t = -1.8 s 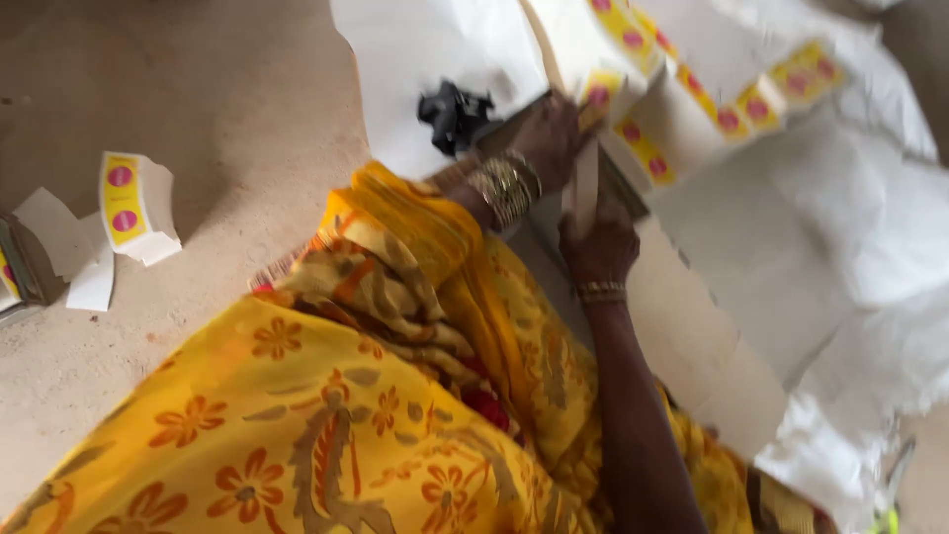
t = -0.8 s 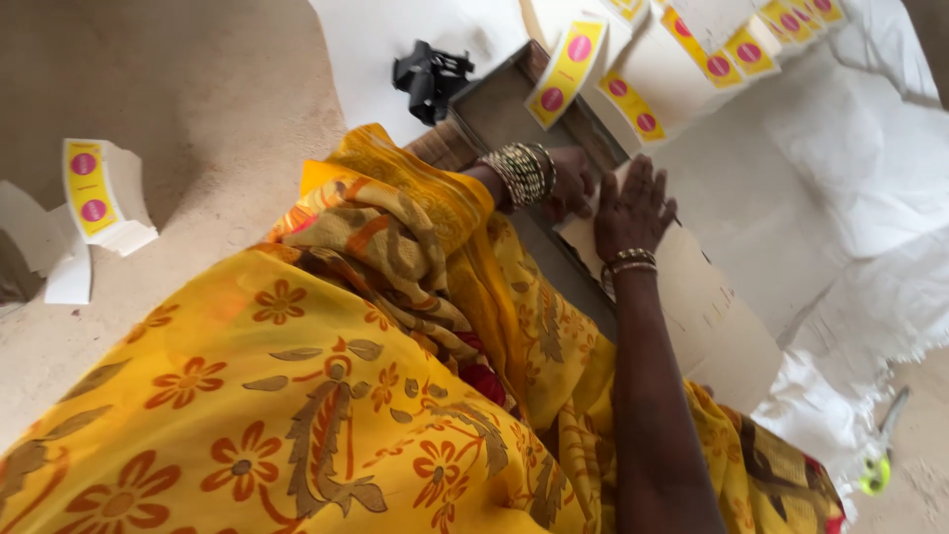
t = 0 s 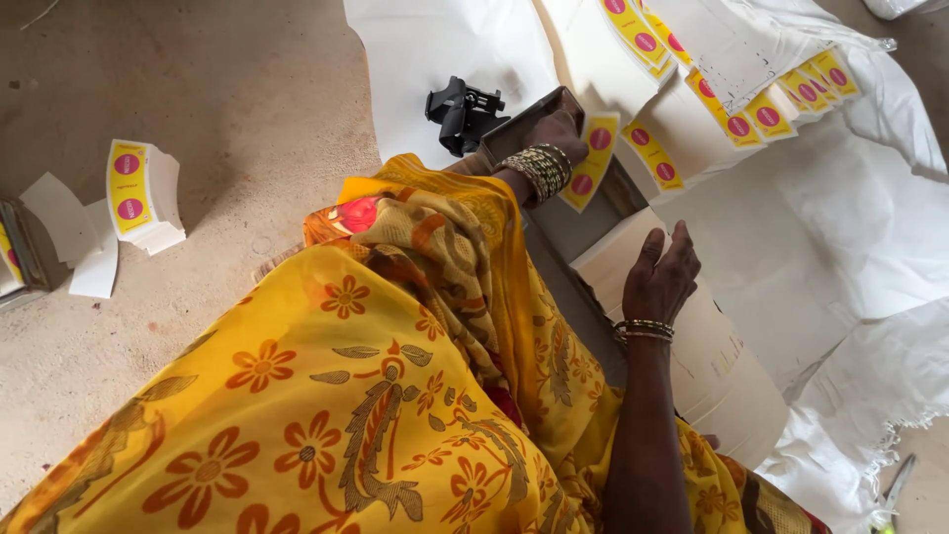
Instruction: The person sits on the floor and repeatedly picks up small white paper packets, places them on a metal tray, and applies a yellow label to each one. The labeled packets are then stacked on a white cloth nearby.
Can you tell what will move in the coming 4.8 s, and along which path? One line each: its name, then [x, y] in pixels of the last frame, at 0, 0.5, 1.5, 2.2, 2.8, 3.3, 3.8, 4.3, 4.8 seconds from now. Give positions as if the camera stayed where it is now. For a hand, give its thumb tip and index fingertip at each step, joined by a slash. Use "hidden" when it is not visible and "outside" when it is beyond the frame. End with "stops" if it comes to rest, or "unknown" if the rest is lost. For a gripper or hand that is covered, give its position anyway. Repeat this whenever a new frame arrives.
single yellow and pink paper cup blank: [590, 160] [636, 181] [607, 232] [599, 254] hidden hidden hidden hidden hidden
white wrapping sheet: [749, 44] [749, 44] [749, 44] [749, 44] outside outside outside [735, 19] [732, 23]
left hand: [586, 131]/[568, 110] [627, 165]/[617, 162] [592, 240]/[585, 225] [621, 215]/[612, 215] [684, 78]/outside [722, 1]/[697, 19] [717, 9]/[700, 14] [712, 36]/[706, 19] [704, 41]/[703, 25]
right hand: [656, 231]/[681, 222] [643, 205]/[670, 195] [686, 213]/[696, 191] [720, 210]/[741, 200] [800, 29]/[783, 37] [691, 168]/[742, 105] [711, 137]/[736, 93] [726, 117]/[734, 99] [715, 120]/[730, 91]

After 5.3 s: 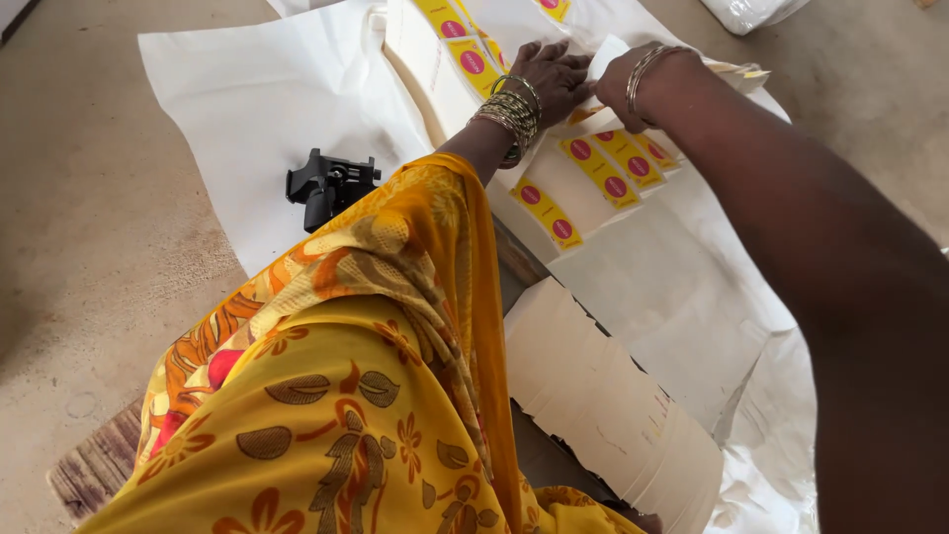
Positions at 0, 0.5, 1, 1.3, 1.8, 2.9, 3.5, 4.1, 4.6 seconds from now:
stack of curved paper cup blanks: [712, 77] [612, 134] [614, 129] [618, 127] [618, 131] [596, 135] [714, 299] [597, 331] [595, 340]
white wrapping sheet: [608, 59] [617, 75] [623, 68] [618, 64] [620, 66] [609, 68] [606, 73] [603, 80] hidden
right hand: [640, 133]/[624, 117] [621, 177]/[621, 138] [605, 175]/[618, 143] [628, 149]/[631, 129] [633, 153]/[638, 125] [611, 171]/[613, 153] [722, 340]/[722, 312] [550, 365]/[606, 348] [608, 363]/[620, 322]

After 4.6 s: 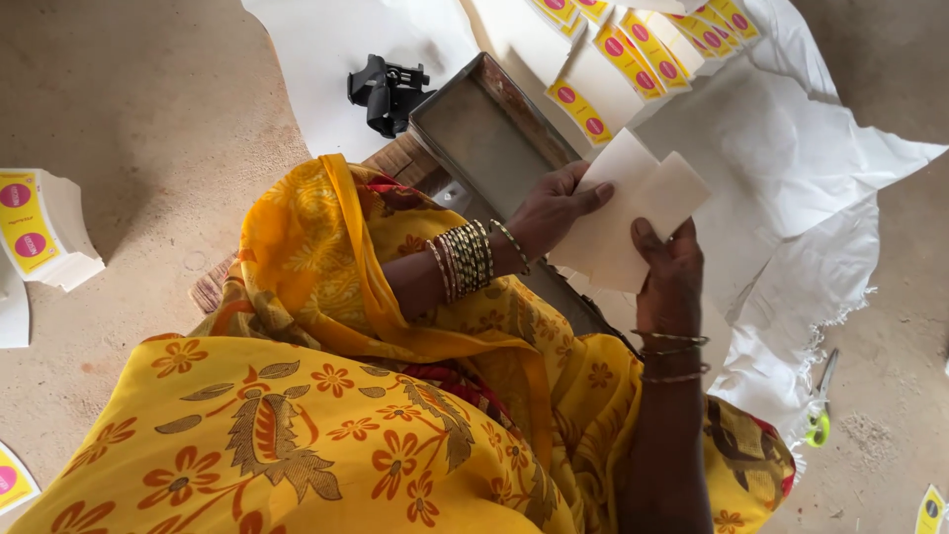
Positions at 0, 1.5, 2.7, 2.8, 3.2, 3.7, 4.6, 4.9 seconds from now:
stack of curved paper cup blanks: [629, 208] [658, 222] [614, 173] [631, 144] [580, 126] [536, 118] [553, 108] [536, 115]
left hand: [608, 186]/[618, 181] [633, 192]/[640, 182] [616, 172]/[619, 137] [612, 160]/[630, 102] [548, 136]/[601, 82] [496, 115]/[530, 77] [510, 121]/[524, 85] [502, 117]/[534, 75]
right hand: [638, 223]/[649, 195] [678, 225]/[696, 213] [660, 171]/[665, 143] [656, 161]/[682, 125] [567, 142]/[596, 111] [544, 147]/[570, 114] [561, 119]/[589, 72] [529, 151]/[558, 94]

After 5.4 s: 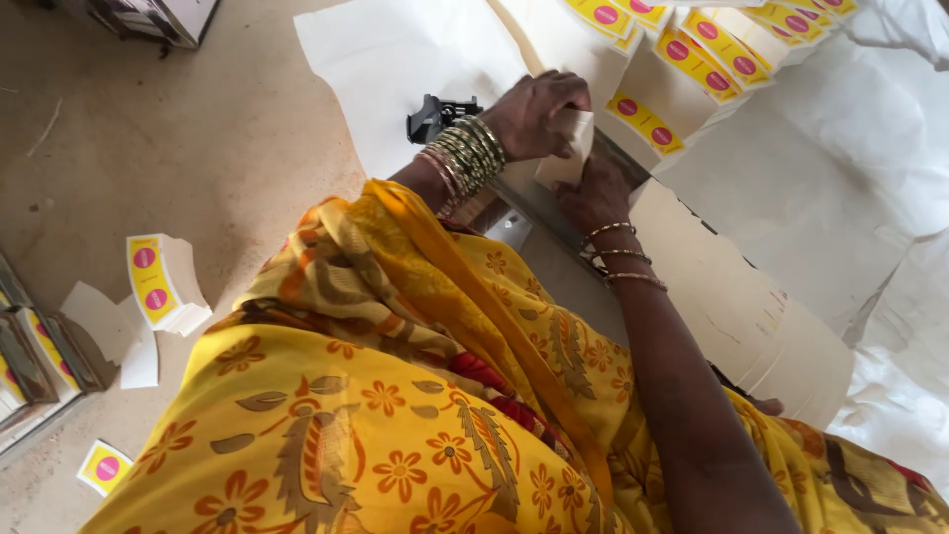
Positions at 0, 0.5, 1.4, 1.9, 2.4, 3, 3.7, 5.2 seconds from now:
stack of curved paper cup blanks: [569, 148] [568, 149] [563, 165] [612, 213] [621, 219] [606, 214] hidden hidden
left hand: [570, 153]/[579, 109] [534, 142]/[557, 110] [587, 142]/[563, 134] [632, 199]/[620, 182] [649, 207]/[614, 204] [625, 211]/[626, 189] [615, 198]/[605, 184] outside
right hand: [557, 184]/[573, 160] [579, 184]/[599, 148] [547, 200]/[587, 182] [723, 277]/[734, 270] [685, 256]/[724, 236] [628, 212]/[672, 185] [681, 240]/[727, 227] outside

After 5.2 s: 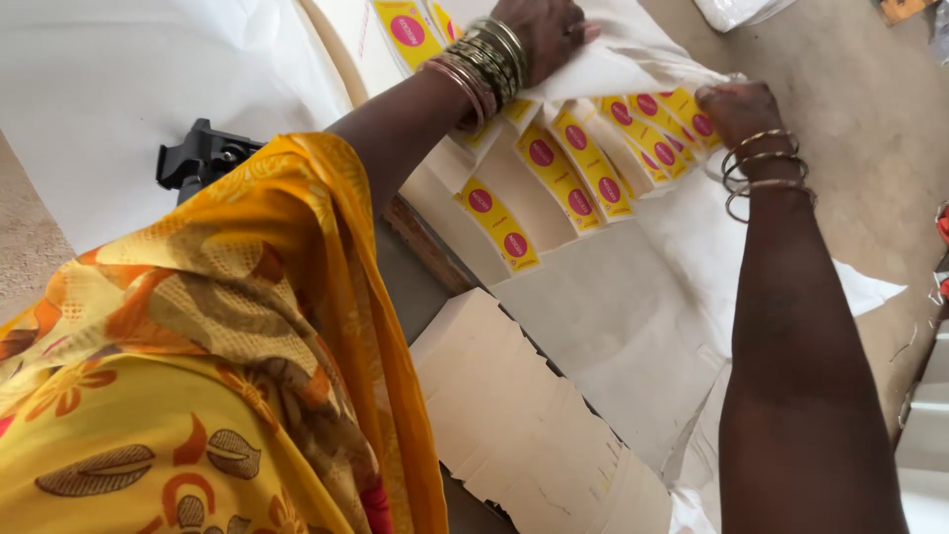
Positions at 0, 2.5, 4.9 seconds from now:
bunch of yellow and pink paper cup blanks: [679, 122] [704, 132] [682, 143]
white wrapping sheet: [615, 62] [658, 80] [629, 80]
left hand: [598, 28]/[574, 34] [611, 69]/[621, 43] [583, 74]/[595, 49]
right hand: [709, 105]/[716, 104] [734, 55]/[750, 85] [731, 80]/[736, 78]

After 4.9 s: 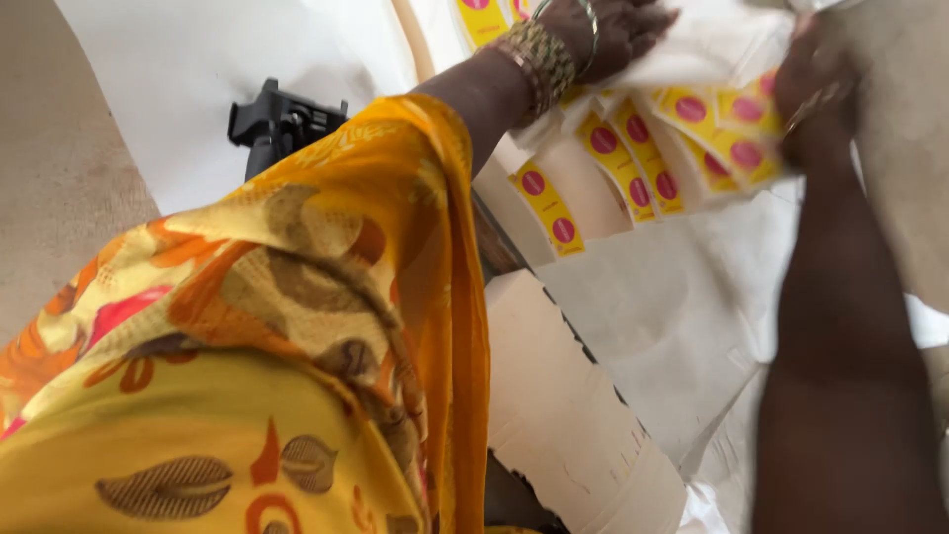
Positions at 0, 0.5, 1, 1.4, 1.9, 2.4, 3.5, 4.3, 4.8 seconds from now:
bunch of yellow and pink paper cup blanks: [744, 126] [775, 128] [771, 116] [767, 110] [763, 58] [722, 116] [676, 98] outside [681, 90]
white wrapping sheet: [709, 47] [699, 51] [714, 32] [704, 37] [695, 11] [683, 30] [669, 16] outside [678, 14]
left hand: [654, 38]/[671, 12] [658, 37]/[676, 11] [652, 26]/outside [648, 32]/[663, 5] [644, 28]/[662, 0] [636, 23]/outside [628, 6]/outside outside [634, 8]/outside
right hand: [812, 60]/[817, 58] [800, 43]/[794, 76] [785, 60]/[797, 101] [781, 41]/[798, 75] [807, 3]/[831, 7] [775, 58]/[776, 100] [654, 151]/[673, 99] [727, 24]/[740, 2] [683, 124]/[683, 96]

